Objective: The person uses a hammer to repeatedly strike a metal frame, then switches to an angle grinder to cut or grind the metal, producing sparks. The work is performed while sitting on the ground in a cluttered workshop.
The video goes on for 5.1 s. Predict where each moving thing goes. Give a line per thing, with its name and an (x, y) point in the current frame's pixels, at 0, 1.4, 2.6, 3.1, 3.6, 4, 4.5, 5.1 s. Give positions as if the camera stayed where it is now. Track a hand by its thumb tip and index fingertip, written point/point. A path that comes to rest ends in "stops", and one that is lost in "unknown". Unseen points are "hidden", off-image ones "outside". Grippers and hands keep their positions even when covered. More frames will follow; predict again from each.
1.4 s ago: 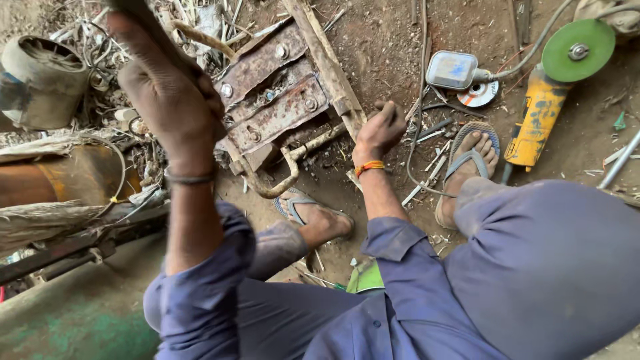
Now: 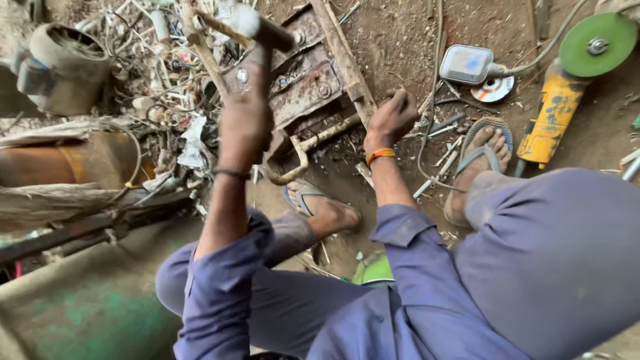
steel-handled hammer: (260, 55) (275, 71) (74, 7) (129, 14) (160, 5) (256, 64) (220, 25) (268, 55)
left hand: (246, 75)/(256, 117) (264, 65)/(251, 89) (126, 71)/(144, 93) (135, 46)/(182, 84) (174, 44)/(207, 82) (250, 93)/(253, 133) (221, 53)/(241, 83) (281, 81)/(289, 117)

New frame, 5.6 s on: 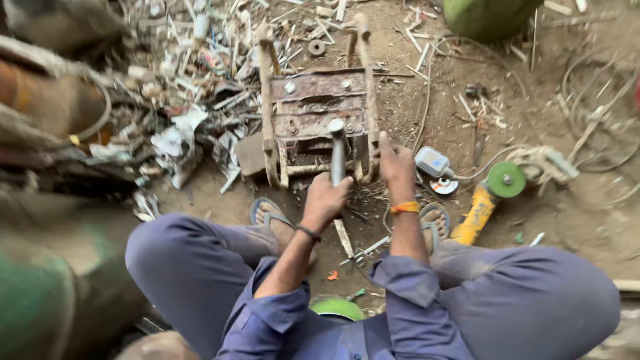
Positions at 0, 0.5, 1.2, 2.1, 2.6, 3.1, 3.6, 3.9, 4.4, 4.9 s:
steel-handled hammer: (338, 150) (422, 126) (414, 91) (487, 8) (519, 25) (497, 1) (518, 8) outside outside (463, 6)
rusty tubular metal frame with plates: (320, 105) (306, 104) (326, 111) stops
left hand: (350, 181)/(338, 190) (344, 148)/(347, 149) (264, 150)/(283, 177) (265, 149)/(289, 162) (266, 148)/(287, 159) (265, 147)/(286, 154) (264, 148)/(284, 155) (267, 149)/(285, 158) (263, 145)/(282, 153) (269, 143)/(288, 147)
right hand: (382, 137)/(378, 157) (408, 114)/(408, 127) (414, 90)/(427, 81) (428, 48)/(434, 45) (416, 51)/(427, 37) (422, 28)/(429, 24) (413, 58)/(421, 66) (427, 33)/(437, 33) (432, 50)/(444, 44) (438, 60)/(442, 63)

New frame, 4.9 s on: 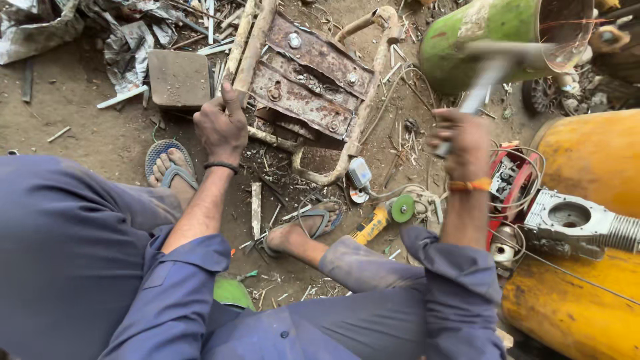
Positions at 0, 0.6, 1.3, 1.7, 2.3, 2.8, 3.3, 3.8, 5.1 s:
steel-handled hammer: (487, 80) (404, 92) (432, 60) (344, 96) (476, 81) (482, 99) (537, 111) (445, 162) hidden
left hand: (226, 84)/(240, 95) (228, 89)/(243, 98) (225, 88)/(238, 124) (225, 95)/(226, 102) (227, 84)/(241, 119) (223, 88)/(237, 124) (222, 86)/(233, 123) (232, 76)/(244, 109) (194, 71)/(132, 69)
right hand: (441, 108)/(441, 112) (371, 115)/(381, 123) (386, 125)/(392, 132) (325, 147)/(332, 144) (403, 119)/(414, 121) (410, 142)/(422, 143) (434, 131)/(444, 137) (410, 182)/(412, 186) (358, 137)/(354, 156)

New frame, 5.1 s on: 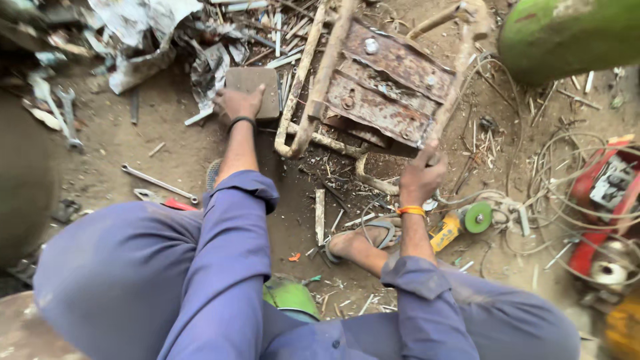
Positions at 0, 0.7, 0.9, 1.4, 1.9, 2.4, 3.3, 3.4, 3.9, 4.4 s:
rusty tubular metal frame with plates: (388, 88) (395, 98) (397, 99) (402, 99) (410, 105) (408, 103) (398, 100) (391, 98) (415, 108) (424, 124)
square metal block: (252, 92) (275, 81) (276, 80) (274, 94) (302, 102) (311, 106) (319, 103) stops
left hand: (262, 83)/(210, 87) (294, 78)/(254, 64) (293, 78)/(250, 58) (282, 86)/(251, 72) (303, 96)/(283, 80) (295, 65)/(294, 62) (324, 32)/(319, 66) (344, 35)/(336, 73) (406, 80)/(381, 112) (411, 97)/(394, 129)
right hand: (433, 141)/(425, 161) (468, 182)/(473, 182) (467, 178)/(471, 181) (465, 174)/(481, 183) (469, 181)/(463, 181) (471, 179)/(469, 183) (463, 179)/(439, 193) (458, 176)/(443, 188) (458, 185)/(437, 193) (459, 195)/(437, 201)

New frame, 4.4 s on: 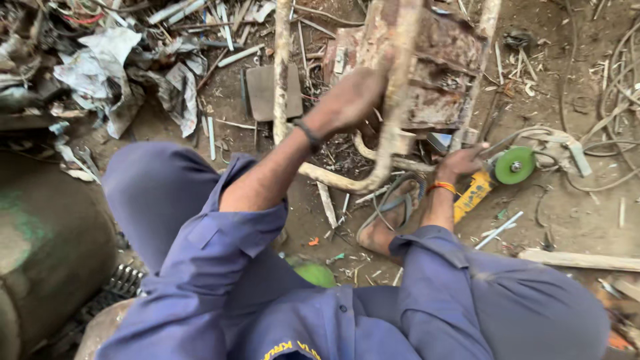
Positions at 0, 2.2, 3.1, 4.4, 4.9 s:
rusty tubular metal frame with plates: (420, 70) (425, 74) (399, 42) (250, 65) (273, 71)
left hand: (374, 56)/(371, 96) (236, 5)/(228, 27) (198, 26)/(251, 42) (183, 101)/(217, 102) (192, 74)/(218, 102)
right hand: (491, 138)/(468, 148) (499, 152)/(478, 151) (491, 113)/(481, 114) (391, 37)/(379, 81) (396, 104)/(375, 126)

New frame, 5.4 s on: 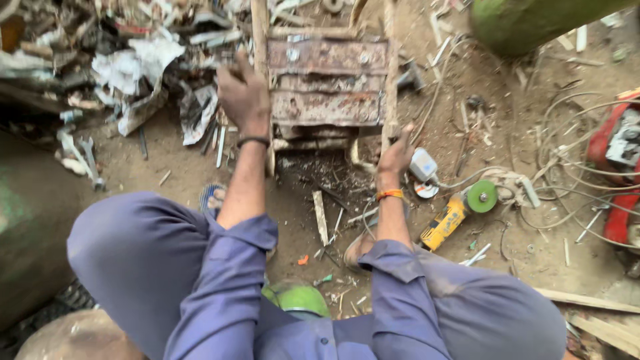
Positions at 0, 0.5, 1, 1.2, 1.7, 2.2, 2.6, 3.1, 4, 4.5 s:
left hand: (237, 53)/(244, 72) (259, 120)/(259, 127) (267, 116)/(270, 128) (266, 116)/(269, 125) (264, 117)/(265, 132) (263, 122)/(268, 133) (263, 122)/(266, 133) (267, 118)/(266, 126) (264, 118)/(269, 130) (266, 119)/(270, 135)
right hand: (410, 127)/(387, 132) (400, 109)/(381, 121) (396, 132)/(379, 138) (398, 132)/(382, 136) (396, 140)/(384, 141) (397, 143)/(384, 148) (397, 153)/(388, 153) (407, 139)/(395, 131) outside (447, 123)/(395, 112)

